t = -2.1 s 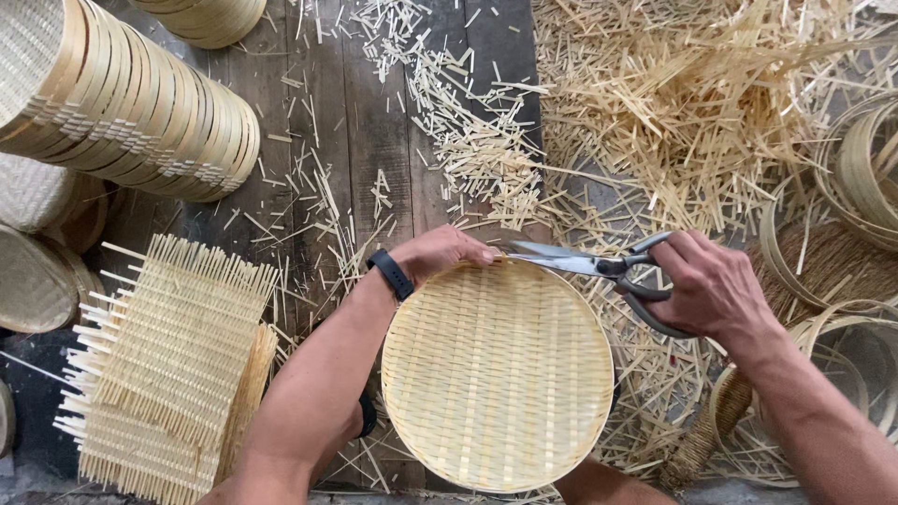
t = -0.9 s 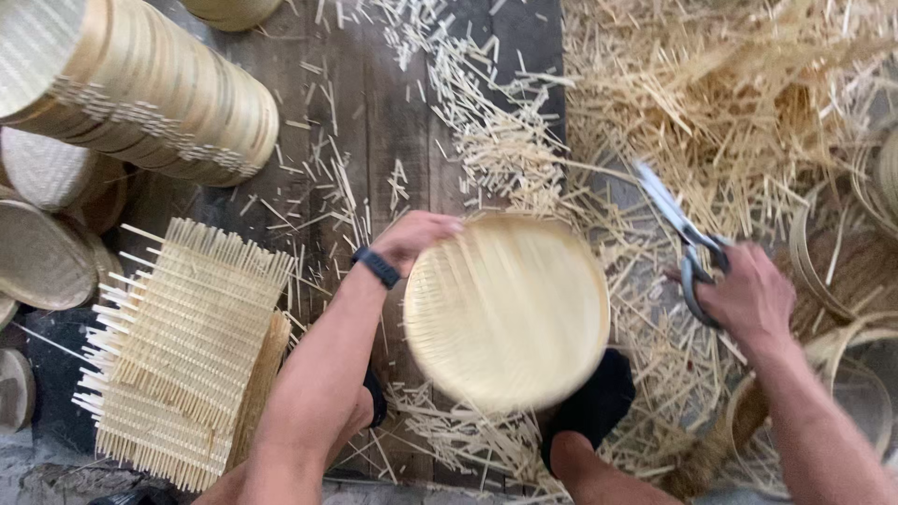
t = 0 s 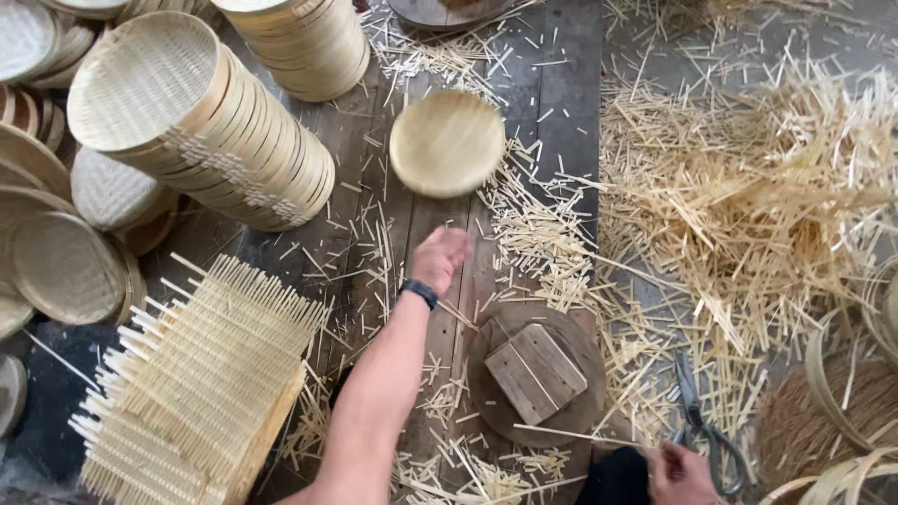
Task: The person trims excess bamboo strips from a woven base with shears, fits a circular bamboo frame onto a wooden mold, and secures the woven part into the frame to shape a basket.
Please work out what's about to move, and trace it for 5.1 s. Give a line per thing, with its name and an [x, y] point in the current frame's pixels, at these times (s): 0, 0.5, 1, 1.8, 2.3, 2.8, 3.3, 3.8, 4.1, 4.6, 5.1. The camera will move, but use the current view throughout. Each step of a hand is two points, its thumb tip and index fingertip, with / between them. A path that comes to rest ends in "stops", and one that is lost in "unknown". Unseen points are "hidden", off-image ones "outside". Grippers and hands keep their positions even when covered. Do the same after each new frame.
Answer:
round woven bamboo basket: [446, 143] [470, 98] stops
round wooden mold with block handle: [536, 375] [536, 375] [568, 364] [540, 333] [536, 325] hidden hidden hidden hidden hidden hidden
woven bamboo mat: [217, 365] [250, 318] [257, 306] [263, 310] [225, 320] [512, 330] [535, 335] [525, 326] [515, 321] [546, 338] [546, 338]
left hand: [453, 236]/[453, 227] [319, 356]/[280, 321] [297, 335]/[287, 324] [330, 347]/[295, 311] [283, 344]/[276, 345] [487, 380]/[497, 382] [465, 328]/[458, 320] [466, 328]/[455, 320] [465, 324]/[439, 305] [651, 349]/[665, 326] [545, 360]/[535, 434]
right hand: [657, 443]/[668, 434] [587, 418]/[598, 422] [545, 406]/[583, 326] [578, 372]/[575, 385] [593, 386]/[586, 387] [631, 364]/[609, 362] [599, 350]/[604, 343] [683, 372]/[712, 363] outside [761, 486]/[757, 476] [557, 443]/[550, 420]

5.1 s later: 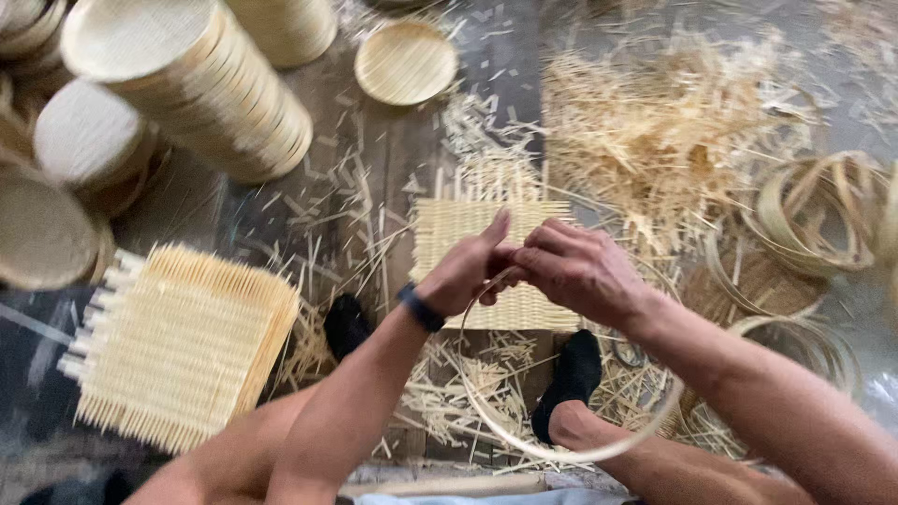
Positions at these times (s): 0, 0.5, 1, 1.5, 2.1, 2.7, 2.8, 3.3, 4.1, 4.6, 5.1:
circular bamboo hoop: [568, 358] [532, 303] [521, 267] [514, 255] [486, 243] [485, 253] stops
left hand: [498, 212]/[497, 274] [464, 216]/[486, 238] [432, 200]/[426, 227] [419, 213]/[417, 235] [416, 237]/[416, 231] [422, 250]/[418, 247] [422, 252]/[416, 250] [423, 256]/[417, 252] [458, 219]/[446, 204] [481, 200]/[479, 195] [478, 201]/[486, 194]
right hand: [514, 273]/[507, 254] [532, 225]/[536, 211] [620, 203]/[625, 238] [601, 207]/[608, 240] [553, 235]/[553, 235] [543, 252]/[549, 247] [542, 253]/[550, 249] [543, 252]/[550, 247] [471, 308]/[477, 244] [463, 313]/[462, 267] [496, 244]/[490, 228]

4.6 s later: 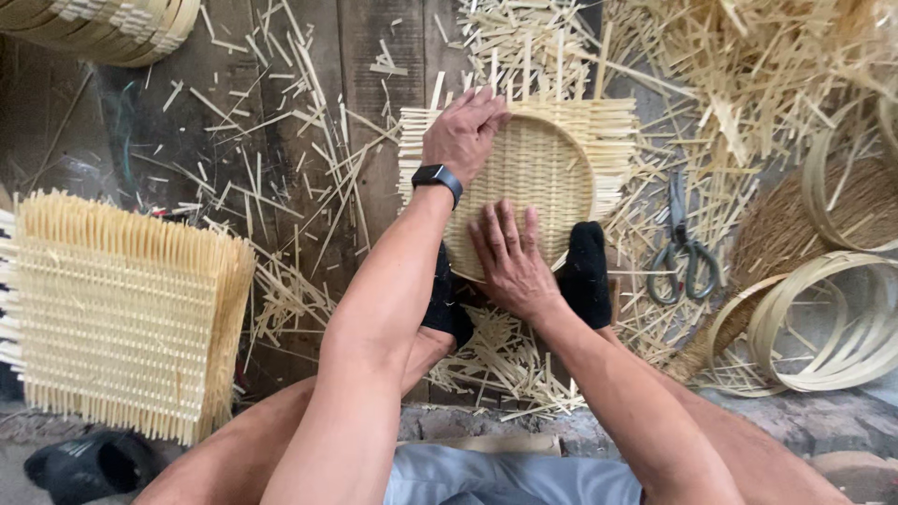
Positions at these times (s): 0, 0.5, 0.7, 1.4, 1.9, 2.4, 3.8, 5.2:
large metal shears: [679, 244] [679, 244] [679, 244] [679, 244] [679, 244] hidden [693, 242] [599, 201]
woven bamboo mat: [516, 189] [509, 193] [509, 197] [496, 211] [499, 210] [488, 192] [501, 224] [505, 231]
circular bamboo hoop: [514, 196] [506, 197] [510, 204] [498, 208] [502, 207] [492, 192] [508, 221] [512, 225]
left hand: [505, 112]/[503, 99] [500, 114]/[513, 101] [506, 115]/[506, 115] [503, 116]/[492, 126] [477, 119]/[457, 150] [481, 123]/[449, 125] [532, 251]/[519, 166] [514, 274]/[536, 178]
right hand: [473, 275]/[473, 220] [523, 186]/[517, 162] [539, 120]/[532, 110] [562, 126]/[557, 172] [570, 121]/[560, 162] [639, 111]/[638, 136] [661, 262]/[660, 265] [610, 219]/[640, 220]

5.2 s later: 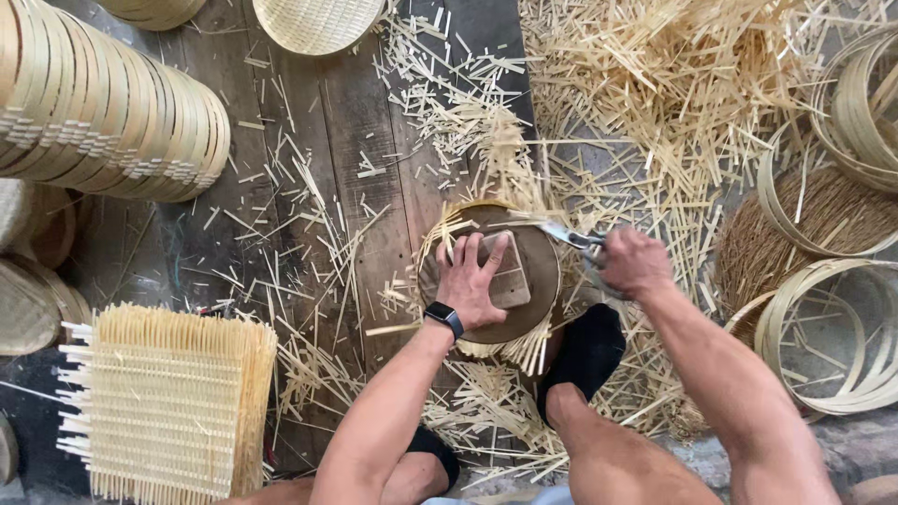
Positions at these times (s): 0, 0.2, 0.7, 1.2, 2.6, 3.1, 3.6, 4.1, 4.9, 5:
large metal shears: [578, 243] [577, 240] [568, 245] [568, 244] [575, 242] [571, 241] [555, 238] [562, 247] [569, 240] [576, 244]
left hand: [502, 319]/[502, 233] [497, 322]/[511, 237] [531, 295]/[456, 240] [512, 322]/[489, 235] [506, 321]/[519, 245] [534, 278]/[475, 225] [527, 304]/[498, 235] [512, 320]/[511, 243] [496, 321]/[516, 249] [488, 323]/[515, 254]
right hand: [587, 258]/[618, 255] [588, 259]/[615, 242] [585, 264]/[608, 247] [596, 267]/[605, 239] [609, 260]/[613, 241] [600, 240]/[606, 225] [594, 244]/[592, 228] [582, 251]/[593, 239] [586, 248]/[598, 227] [586, 252]/[603, 235]

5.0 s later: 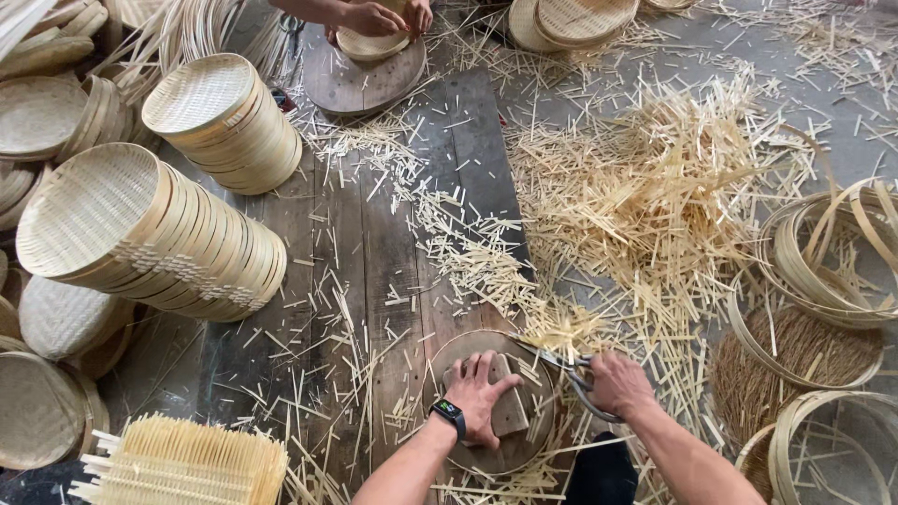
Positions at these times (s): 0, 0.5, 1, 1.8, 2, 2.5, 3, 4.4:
large metal shears: [570, 369] [591, 391] [640, 376] stops
round wooden mold with block handle: [491, 401] [490, 418] [483, 400] [488, 414] [488, 414] [486, 411] [489, 404] [519, 348]
circular bamboo hoop: [491, 401] [491, 416] [485, 402] [494, 412] [487, 411] [487, 411] [489, 406] [512, 329]
left hand: [495, 448]/[517, 378] [474, 473]/[520, 410] [496, 356]/[479, 326] [498, 334]/[495, 324] [432, 344]/[428, 341] [432, 381]/[425, 382] [439, 426]/[445, 417] [477, 361]/[478, 336]
right hand: [583, 380]/[598, 366] [605, 400]/[615, 398] [610, 416]/[619, 417] [542, 412]/[563, 419] [548, 458]/[558, 453] [544, 410]/[555, 406] [544, 413]/[543, 423] [511, 368]/[560, 338]

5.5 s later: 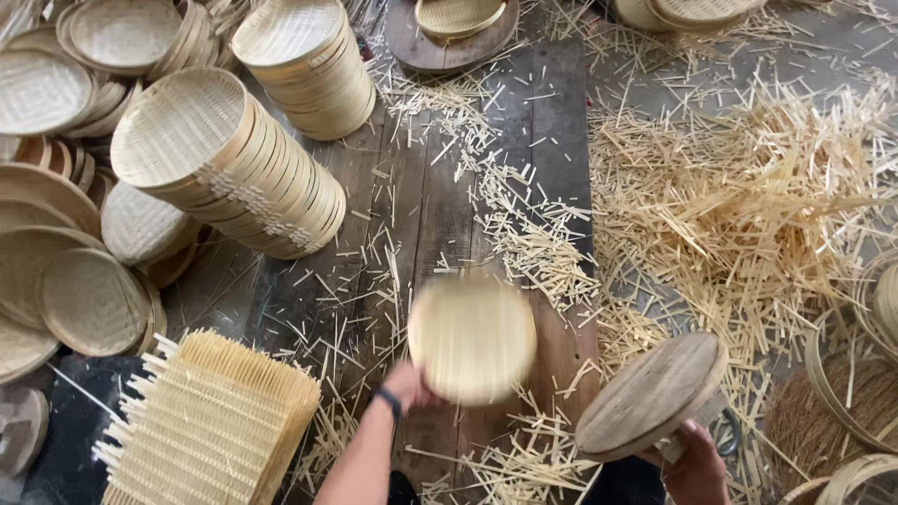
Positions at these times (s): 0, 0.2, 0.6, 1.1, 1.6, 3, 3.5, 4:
round wooden mold with block handle: [652, 397] [637, 398] [524, 363] [536, 376] [536, 376] [536, 376] [536, 376] hidden
woven bamboo mat: [471, 338] [445, 207] [440, 120] stops
circular bamboo hoop: [471, 338] [445, 207] [440, 120] stops
woven bamboo mat: [203, 426] [203, 426] [203, 426] [202, 425] [195, 394] [234, 441] [441, 422] [536, 331]
woven bamboo mat: hidden hidden hidden hidden hidden [339, 440] [329, 415] [369, 404]
left hand: [427, 355]/[434, 354] [439, 311]/[444, 314] [475, 362]/[464, 356] [295, 437]/[260, 401] [258, 376]/[247, 363] [293, 388]/[304, 356] [498, 471]/[504, 438] [375, 417]/[382, 423]
right hand: [690, 425]/[666, 405] [678, 419]/[657, 397] [600, 386]/[576, 383] [626, 420]/[638, 408] [617, 424]/[622, 419] [633, 411]/[631, 406] [565, 389]/[545, 402] [612, 404]/[600, 397]

